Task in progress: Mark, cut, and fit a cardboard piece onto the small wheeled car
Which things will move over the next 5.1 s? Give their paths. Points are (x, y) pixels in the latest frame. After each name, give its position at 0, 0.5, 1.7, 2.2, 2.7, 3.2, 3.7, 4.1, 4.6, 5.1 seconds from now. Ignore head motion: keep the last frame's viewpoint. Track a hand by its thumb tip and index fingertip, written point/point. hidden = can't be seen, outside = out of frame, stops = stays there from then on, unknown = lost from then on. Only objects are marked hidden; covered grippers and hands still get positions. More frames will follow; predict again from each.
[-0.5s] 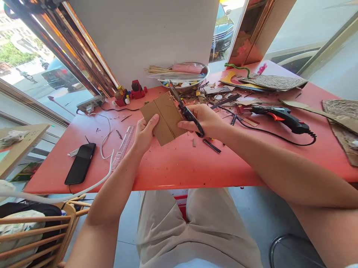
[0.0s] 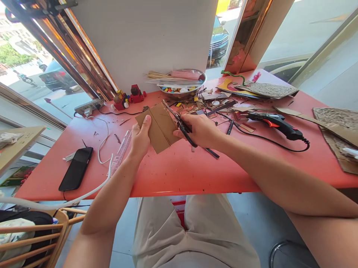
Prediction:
square brown cardboard piece: (159, 127) (147, 119) (158, 123) (157, 123) (157, 120) (156, 121) (143, 113) (151, 116) (159, 119) (162, 123)
black scissors: (181, 126) (183, 142) (183, 139) (181, 143) (184, 139) (177, 142) (189, 141) (195, 134) (185, 136) (182, 138)
left hand: (148, 110)/(150, 118) (132, 104)/(139, 112) (146, 107)/(150, 117) (143, 111)/(149, 118) (142, 111)/(148, 119) (144, 109)/(149, 116) (132, 107)/(140, 110) (143, 111)/(144, 121) (152, 113)/(155, 119) (157, 114)/(158, 124)
right hand: (166, 134)/(181, 129) (173, 139)/(187, 156) (162, 134)/(183, 157) (154, 144)/(180, 159) (160, 142)/(186, 155) (151, 143)/(174, 155) (170, 143)/(188, 157) (179, 136)/(198, 149) (164, 134)/(181, 152) (154, 134)/(177, 153)

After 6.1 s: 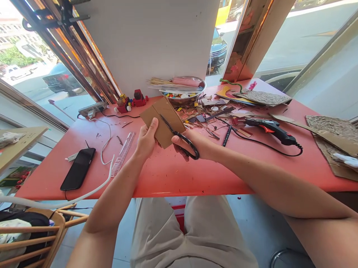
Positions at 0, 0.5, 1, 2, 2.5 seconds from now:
square brown cardboard piece: (163, 122) (162, 128) (163, 128) (165, 131) (168, 129)
left hand: (154, 110)/(155, 122) (152, 109)/(154, 121) (154, 109)/(157, 123) (161, 113)/(158, 126) (164, 110)/(159, 123)

